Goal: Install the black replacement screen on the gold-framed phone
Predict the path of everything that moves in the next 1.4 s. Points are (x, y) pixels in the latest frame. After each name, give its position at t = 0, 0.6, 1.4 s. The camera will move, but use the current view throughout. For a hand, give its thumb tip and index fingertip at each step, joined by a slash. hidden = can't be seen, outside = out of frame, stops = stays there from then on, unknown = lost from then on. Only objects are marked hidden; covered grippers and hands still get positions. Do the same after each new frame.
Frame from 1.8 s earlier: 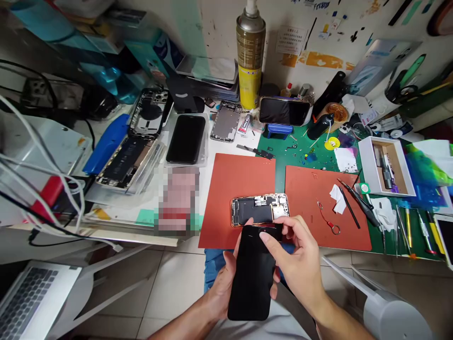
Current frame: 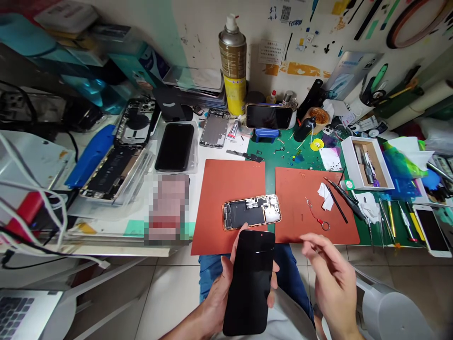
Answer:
black replacement screen: (250, 281) (263, 264) (257, 263)
left hand: (222, 256)/(251, 228) (272, 278)/(273, 262) (268, 276)/(265, 254)
right hand: (309, 246)/(300, 240) (313, 273)/(293, 268) (295, 268)/(281, 287)

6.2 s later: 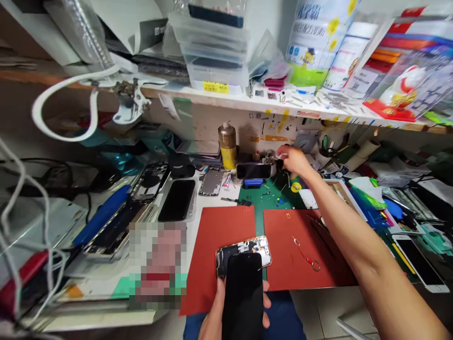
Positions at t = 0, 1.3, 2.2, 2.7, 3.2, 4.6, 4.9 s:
black replacement screen: (243, 297) hidden outside outside outside outside outside
small white cleaning cloth: (280, 156) (273, 294) (328, 318) (322, 309) (303, 326) (311, 321) (316, 322)
right hand: (273, 155)/(273, 155) (293, 318)/(271, 313) (324, 320)/(320, 321) (319, 311)/(312, 309) (296, 318)/(290, 337) (299, 312)/(295, 336) (303, 312)/(299, 337)

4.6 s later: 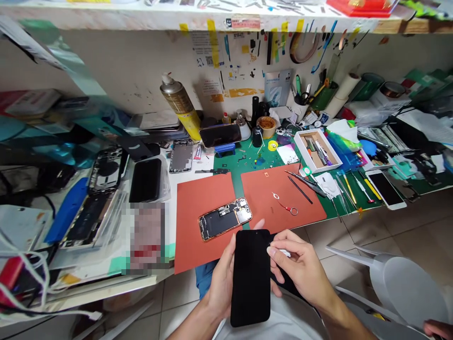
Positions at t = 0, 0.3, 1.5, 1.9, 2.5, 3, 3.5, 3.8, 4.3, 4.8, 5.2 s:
black replacement screen: (251, 277) (254, 276) (256, 278) (232, 265) hidden hidden (202, 220) (209, 220) (234, 253) (226, 252) (161, 222)
small white cleaning cloth: (280, 252) (283, 252) (284, 251) (313, 186) (353, 156) hidden hidden hidden hidden hidden hidden
left hand: (239, 234)/(261, 223) (241, 232)/(264, 222) (242, 231)/(264, 223) (216, 235)/(235, 223) unknown
right hand: (267, 248)/(268, 265) (271, 248)/(271, 266) (274, 245)/(272, 263) (309, 186)/(304, 184) (346, 152)/(354, 146) (295, 114)/(302, 105) (303, 103)/(306, 116) (235, 205)/(237, 197) (246, 244)/(254, 240) (235, 246)/(243, 242) (246, 220)/(253, 201)

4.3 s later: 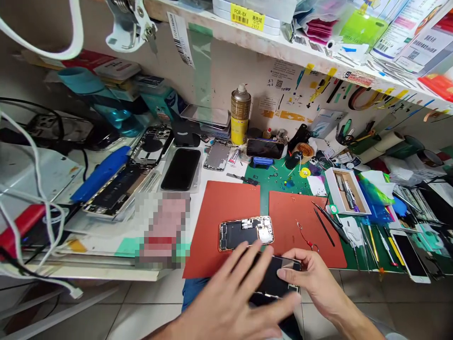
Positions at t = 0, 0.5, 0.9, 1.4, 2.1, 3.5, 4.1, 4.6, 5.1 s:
black replacement screen: (263, 279) (252, 274) (195, 218) (217, 211) (236, 224) (321, 193) (279, 212) (226, 208) (223, 220)
left hand: (271, 315)/(291, 285) (241, 276)/(239, 279) (187, 227)/(187, 210) (210, 219)/(210, 207) (224, 227)/(227, 223) unknown
right hand: (278, 273)/(278, 268) (268, 272)/(271, 267) (271, 242)/(279, 223) (270, 239)/(269, 238) (254, 261)/(259, 239) (325, 200)/(309, 185) (285, 243)/(274, 204) (278, 237)/(278, 221) (275, 235)/(275, 221)

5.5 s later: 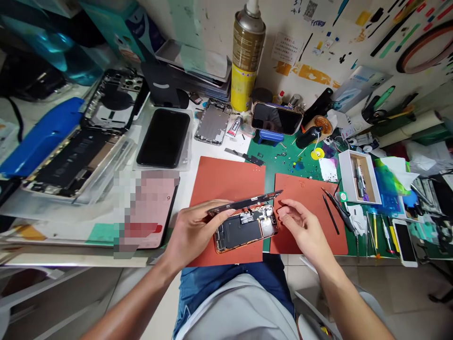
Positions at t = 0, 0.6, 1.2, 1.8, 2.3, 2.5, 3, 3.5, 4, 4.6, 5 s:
black replacement screen: (242, 203) (248, 205) (249, 211) stops
right hand: (280, 211)/(280, 205) (272, 208)/(276, 203) (265, 208)/(273, 197) (262, 208)/(271, 196) (262, 208)/(270, 197) (261, 208)/(270, 197) (262, 209)/(271, 198) (262, 208)/(272, 197) (263, 209)/(271, 200) (268, 211)/(277, 205) (251, 216)/(257, 226)

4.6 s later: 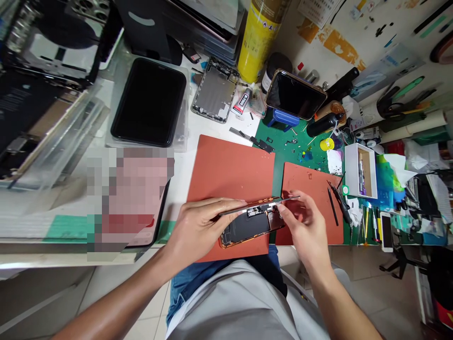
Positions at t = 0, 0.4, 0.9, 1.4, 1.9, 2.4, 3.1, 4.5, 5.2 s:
right hand: (280, 204)/(286, 197) (262, 209)/(265, 219) (262, 209)/(265, 220) (261, 210)/(260, 223) (262, 210)/(270, 230) (263, 211)/(271, 230) (263, 210)/(272, 230) (264, 209)/(279, 231) (258, 212)/(261, 226)

